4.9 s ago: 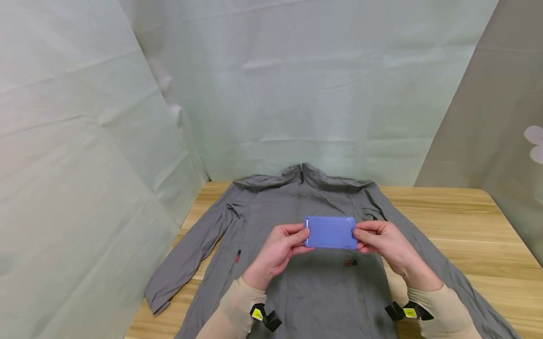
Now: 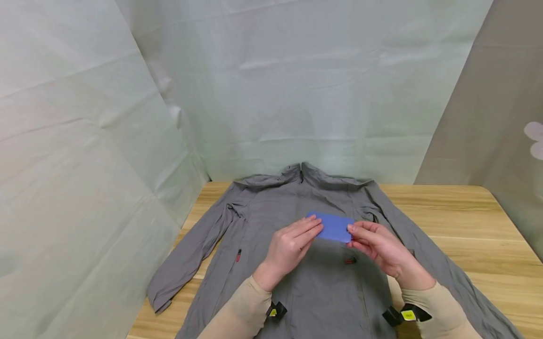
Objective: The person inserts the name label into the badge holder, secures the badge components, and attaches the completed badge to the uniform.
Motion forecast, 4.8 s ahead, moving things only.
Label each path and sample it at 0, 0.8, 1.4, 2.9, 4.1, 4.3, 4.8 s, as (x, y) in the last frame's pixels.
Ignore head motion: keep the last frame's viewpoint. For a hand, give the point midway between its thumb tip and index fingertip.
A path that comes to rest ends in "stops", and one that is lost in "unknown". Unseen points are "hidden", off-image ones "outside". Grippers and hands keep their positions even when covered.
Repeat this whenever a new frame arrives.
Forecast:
blue badge holder with name card: (329, 227) (315, 216) (308, 216) (309, 217) (311, 219) (311, 219) (314, 224)
metal badge clip with clear strap: hidden (336, 230) (336, 230) (337, 227) (344, 225) (345, 225) (349, 217)
left hand: (311, 232) (298, 221) (293, 222) (295, 223) stops
right hand: (340, 231) (342, 224) (335, 224) (333, 232) (339, 221) (340, 219) (344, 211)

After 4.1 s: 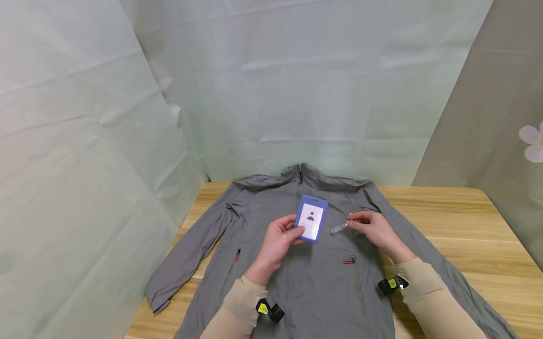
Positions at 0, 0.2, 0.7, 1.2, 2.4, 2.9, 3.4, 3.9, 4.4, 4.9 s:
blue badge holder with name card: (311, 219) (311, 219) (313, 223) (320, 235) (322, 238) (322, 239) (323, 239) (323, 239) (321, 243) (320, 248)
metal badge clip with clear strap: (344, 225) (344, 225) (348, 217) (348, 214) (346, 217) (345, 218) (345, 218) (343, 219) (338, 224) (332, 229)
left hand: (296, 224) (296, 224) (298, 226) (304, 235) (306, 236) (306, 237) (306, 237) (307, 238) (309, 241) (311, 245)
right hand: (338, 221) (339, 220) (343, 211) (345, 207) (339, 209) (338, 209) (337, 210) (335, 211) (329, 214) (323, 218)

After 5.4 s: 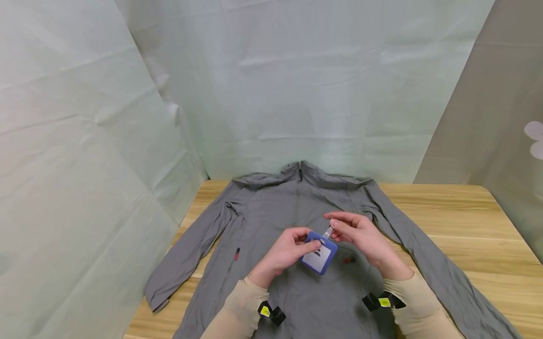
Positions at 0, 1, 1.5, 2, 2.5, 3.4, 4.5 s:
blue badge holder with name card: (318, 253) (314, 257) (309, 263) (307, 265) stops

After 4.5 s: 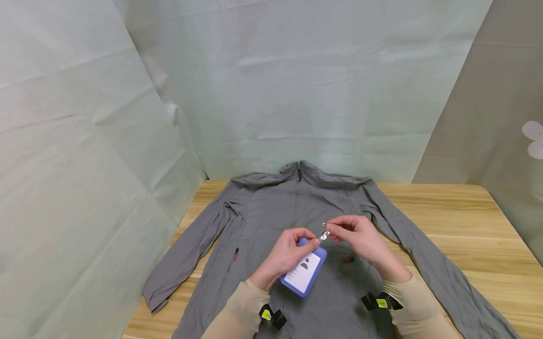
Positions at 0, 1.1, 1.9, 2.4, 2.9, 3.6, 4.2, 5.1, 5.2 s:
blue badge holder with name card: (304, 268) (311, 260) (312, 261) (316, 251) (321, 248) (316, 253) stops
metal badge clip with clear strap: (324, 234) (323, 224) (323, 225) (324, 226) (325, 224) (323, 223) (326, 229) (322, 233) (322, 234)
left hand: (310, 244) (310, 235) (312, 236) (313, 235) (314, 230) (314, 233) (311, 227) stops

